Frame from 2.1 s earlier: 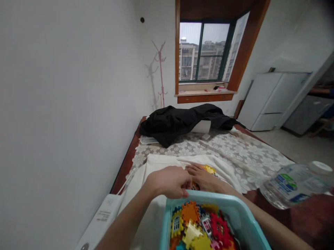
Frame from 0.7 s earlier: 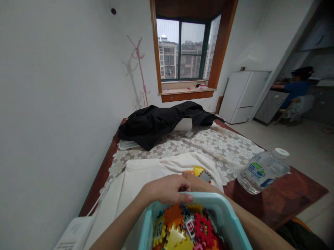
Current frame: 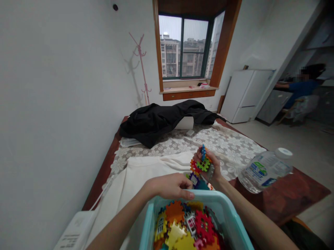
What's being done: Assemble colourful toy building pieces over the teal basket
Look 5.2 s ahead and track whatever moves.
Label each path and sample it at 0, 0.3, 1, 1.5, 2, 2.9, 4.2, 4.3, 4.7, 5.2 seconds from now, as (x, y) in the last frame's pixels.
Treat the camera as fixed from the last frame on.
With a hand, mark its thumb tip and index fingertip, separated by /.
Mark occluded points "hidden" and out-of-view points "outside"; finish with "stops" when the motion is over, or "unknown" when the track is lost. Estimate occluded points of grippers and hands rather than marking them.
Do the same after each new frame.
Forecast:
bunch of blue, green, red and yellow toy pieces: (201, 162) (223, 166) (209, 242) stops
right hand: (204, 151)/(199, 151) (232, 159)/(219, 155) (207, 172)/(201, 165) (195, 184)/(189, 171) (184, 191)/(178, 181) (184, 189)/(181, 185) (184, 190)/(181, 182) (184, 192)/(180, 185) (185, 190)/(182, 187) (184, 186)/(182, 183)

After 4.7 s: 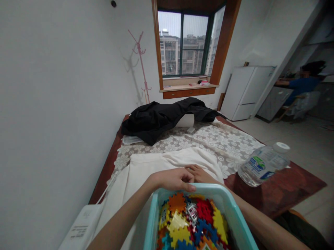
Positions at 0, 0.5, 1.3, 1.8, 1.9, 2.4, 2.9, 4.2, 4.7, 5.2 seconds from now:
bunch of teal, purple and green toy pieces: hidden hidden hidden (195, 171) (197, 168) (225, 161) hidden hidden hidden hidden
orange square toy piece: hidden hidden hidden hidden hidden (211, 183) hidden hidden (194, 174) (198, 174)
right hand: (186, 184)/(183, 181) (185, 180)/(183, 178) (185, 177)/(187, 176) (189, 176)/(193, 170) (191, 171)/(195, 167) (219, 163)/(214, 154) (212, 207)/(191, 194) (190, 179)/(191, 179) (196, 175)/(192, 172) (195, 172)/(194, 173)

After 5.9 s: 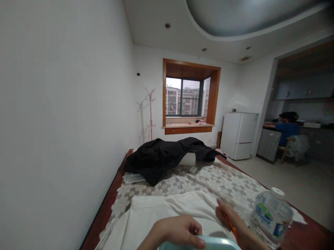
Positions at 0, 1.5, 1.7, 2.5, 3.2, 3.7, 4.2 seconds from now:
orange square toy piece: (230, 224) outside stops
left hand: outside/(196, 246) outside/(195, 244) outside/(197, 246) (183, 207)/(180, 192) (180, 204)/(176, 193) (181, 204)/(178, 193) (185, 209)/(188, 198)
right hand: (218, 199)/(225, 222) (200, 213)/(184, 234) (197, 214)/(186, 240) (191, 202)/(191, 188) (191, 203)/(192, 190) (186, 210)/(184, 195) (185, 212)/(184, 196)

